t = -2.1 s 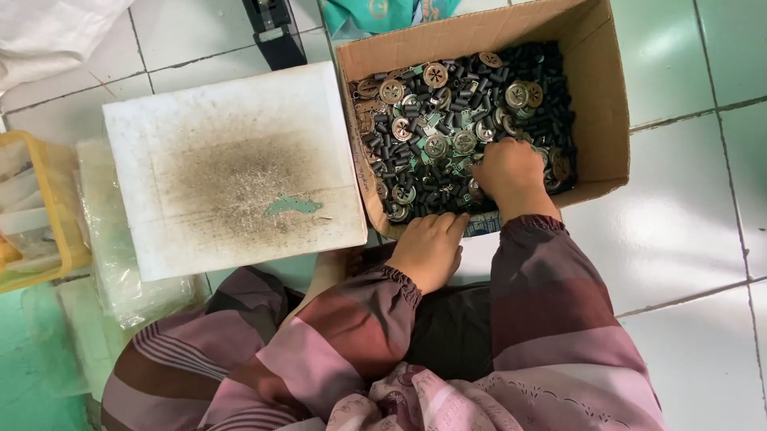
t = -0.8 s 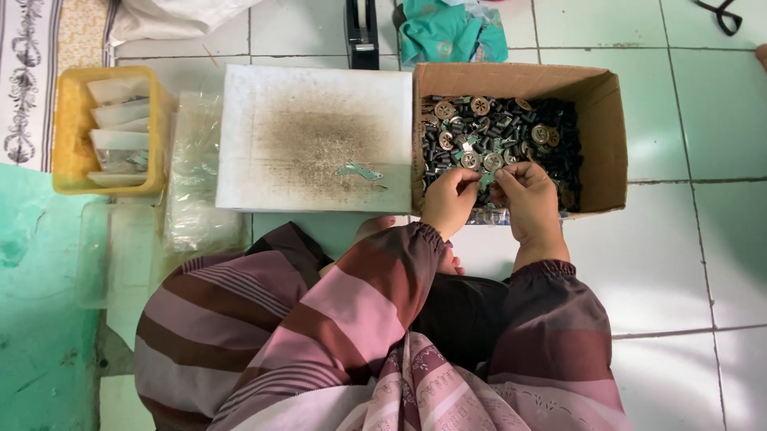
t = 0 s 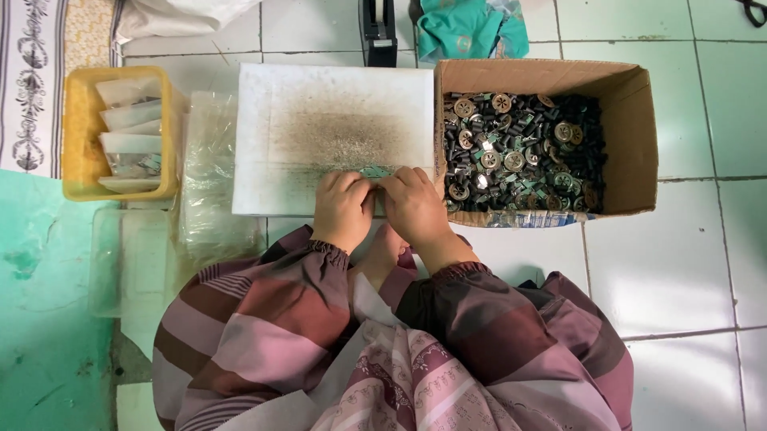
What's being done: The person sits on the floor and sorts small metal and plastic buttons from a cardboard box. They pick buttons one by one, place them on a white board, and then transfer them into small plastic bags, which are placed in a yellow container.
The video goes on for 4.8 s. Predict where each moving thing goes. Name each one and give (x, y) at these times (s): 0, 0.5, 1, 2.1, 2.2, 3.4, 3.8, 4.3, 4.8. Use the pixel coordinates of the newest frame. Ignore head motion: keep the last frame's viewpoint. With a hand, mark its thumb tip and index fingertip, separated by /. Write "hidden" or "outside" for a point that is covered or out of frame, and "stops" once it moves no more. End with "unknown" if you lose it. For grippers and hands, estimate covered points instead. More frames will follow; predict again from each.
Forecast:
flat perforated metal plate: hidden hidden hidden hidden hidden hidden (515, 178) (392, 172) (401, 168)
left hand: (372, 188)/(371, 187) (479, 212)/(479, 204) (501, 246)/(497, 223) (498, 242)/(503, 214) (499, 242)/(504, 213) (501, 240)/(508, 210) (503, 225)/(512, 197) (367, 190)/(366, 170) (488, 213)/(487, 199)
right hand: (387, 188)/(382, 185) (541, 171)/(532, 159) (518, 216)/(532, 186) (554, 163)/(543, 156) (556, 178)/(546, 177) (527, 196)/(521, 192) (524, 182)/(519, 174) (410, 174)/(402, 167) (505, 170)/(499, 159)

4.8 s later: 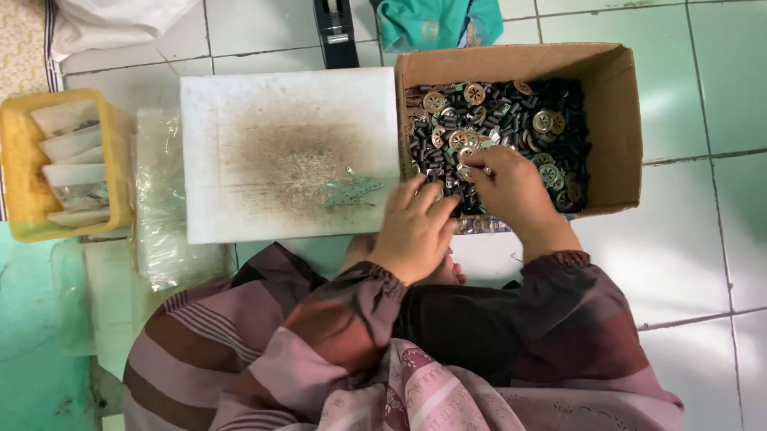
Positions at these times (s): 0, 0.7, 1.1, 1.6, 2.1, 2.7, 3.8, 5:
flat perforated metal plate: hidden hidden hidden (499, 162) (476, 170) (335, 175) stops
left hand: (456, 221)/(455, 204) (507, 247)/(488, 249) (502, 255)/(488, 250) (498, 246)/(495, 228) (458, 196)/(465, 163) (317, 196)/(316, 173) (512, 247)/(507, 241) (491, 216)/(476, 209)
right hand: (473, 169)/(466, 158) (490, 208)/(505, 194) (491, 198)/(497, 190) (510, 165)/(508, 162) (493, 172)/(483, 169) (358, 179)/(349, 170) (532, 184)/(526, 179) (509, 192)/(508, 177)

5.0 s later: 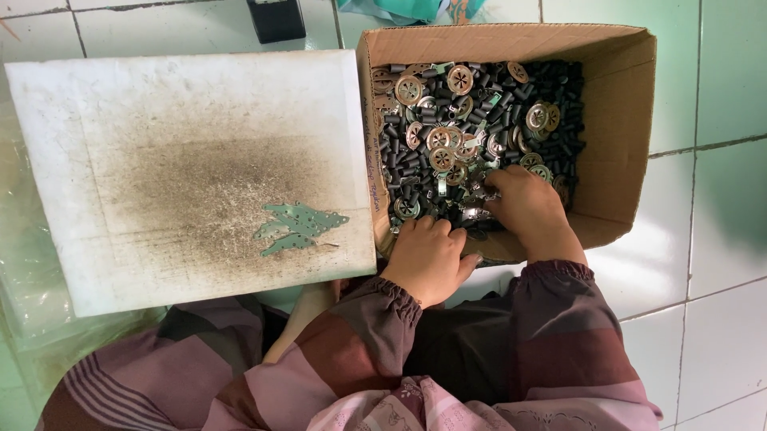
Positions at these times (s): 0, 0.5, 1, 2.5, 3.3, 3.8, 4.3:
flat perforated metal plate: hidden (482, 194) (359, 197) hidden hidden hidden hidden
left hand: (478, 252)/(458, 234) (478, 238)/(470, 201) (330, 235)/(340, 212) outside outside outside/(281, 399) outside
right hand: (492, 205)/(491, 187) (487, 202)/(485, 190) (366, 211)/(360, 194) (358, 398)/(394, 340) outside outside/(448, 388) outside

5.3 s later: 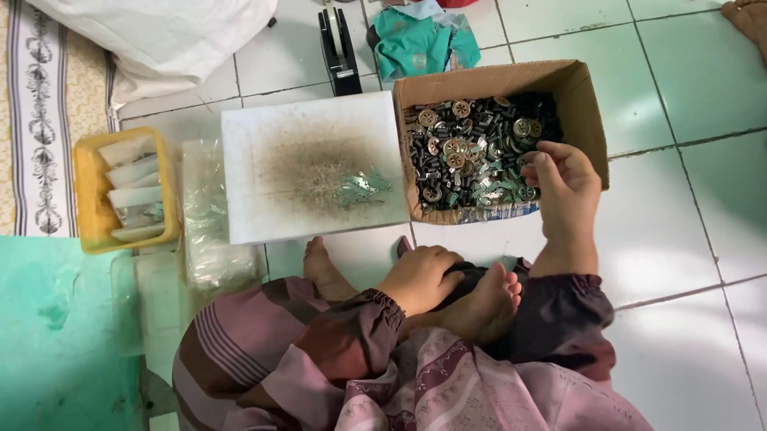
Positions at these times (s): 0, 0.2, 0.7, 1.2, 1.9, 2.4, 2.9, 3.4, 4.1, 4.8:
flat perforated metal plate: hidden hidden hidden hidden hidden hidden hidden hidden (477, 182) (351, 170)
left hand: (460, 270)/(458, 260) (465, 224)/(468, 209) (464, 231)/(465, 217) (466, 234)/(465, 226) (465, 238)/(463, 229) (463, 241)/(460, 229) (464, 240)/(459, 232) (466, 241)/(460, 233) (460, 225)/(459, 211) (344, 183)/(343, 170)
right hand: (538, 161)/(536, 150) (508, 168)/(506, 158) (495, 187)/(500, 178) (498, 165)/(489, 154) (488, 180)/(494, 164) (478, 198)/(471, 196) (522, 185)/(514, 174) (501, 184)/(499, 179) (484, 183)/(485, 183) (372, 170)/(365, 166)

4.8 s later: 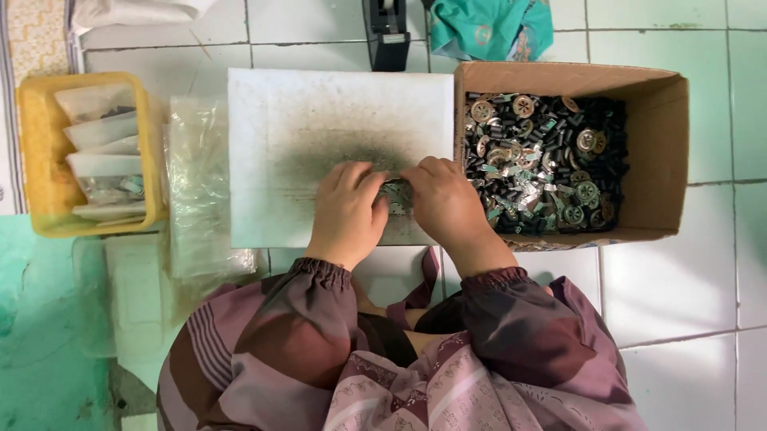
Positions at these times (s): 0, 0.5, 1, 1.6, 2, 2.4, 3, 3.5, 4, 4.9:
flat perforated metal plate: hidden hidden hidden hidden hidden (545, 174) (387, 185) (393, 180) stops
left hand: (385, 197)/(385, 179) (434, 205)/(431, 185) (536, 230)/(541, 212) (534, 233)/(532, 210) (532, 234)/(530, 212) (533, 227)/(534, 197) (373, 185)/(378, 173) (497, 244)/(504, 227) (484, 268)/(485, 241) (484, 262)/(482, 241)
right hand: (419, 183)/(409, 176) (461, 171)/(449, 159) (596, 166)/(596, 153) (539, 189)/(528, 187) (561, 148)/(553, 143) (555, 176)/(548, 169) (409, 180)/(406, 183) (519, 144)/(515, 133) (493, 184)/(494, 181) (560, 174)/(560, 166)

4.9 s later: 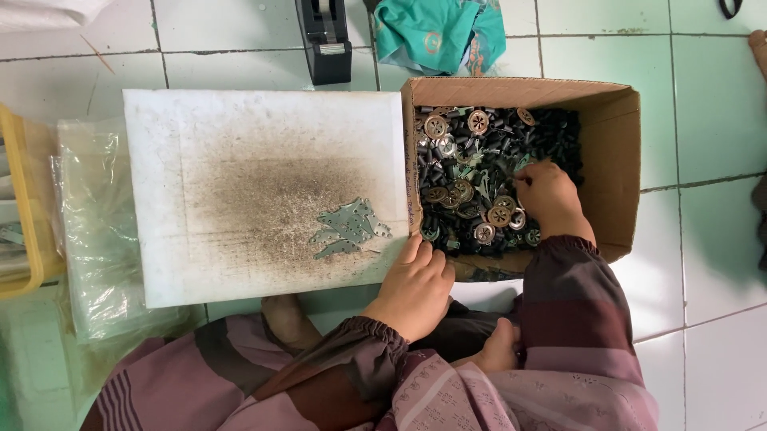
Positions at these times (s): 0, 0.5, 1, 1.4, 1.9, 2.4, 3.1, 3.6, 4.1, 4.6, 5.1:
flat perforated metal plate: (518, 178) (426, 206) (351, 207) (354, 211) (354, 211) hidden hidden hidden hidden hidden hidden
flat perforated metal plate: hidden hidden hidden hidden (501, 186) (371, 217) (348, 218) (348, 218) hidden hidden hidden
flat perforated metal plate: hidden hidden hidden hidden hidden hidden hidden (514, 187) (481, 215) (366, 223) (344, 229)
left hand: (448, 290)/(445, 268) (365, 210)/(374, 188) (348, 210)/(339, 205) (469, 269)/(468, 249) (470, 277)/(469, 255) (352, 209)/(349, 191) (460, 283)/(461, 254) (452, 284)/(454, 255) (454, 269)/(460, 245) (322, 179)/(330, 157) (442, 251)/(448, 225)
right hand: (520, 186)/(520, 177) (438, 214)/(433, 196) (373, 215)/(361, 198) (509, 175)/(510, 165) (499, 190)/(505, 187) (389, 238)/(382, 224) (518, 182)/(524, 170) (515, 193)/(519, 187) (500, 216)/(500, 202) (384, 218)/(370, 212) (479, 187)/(471, 175)

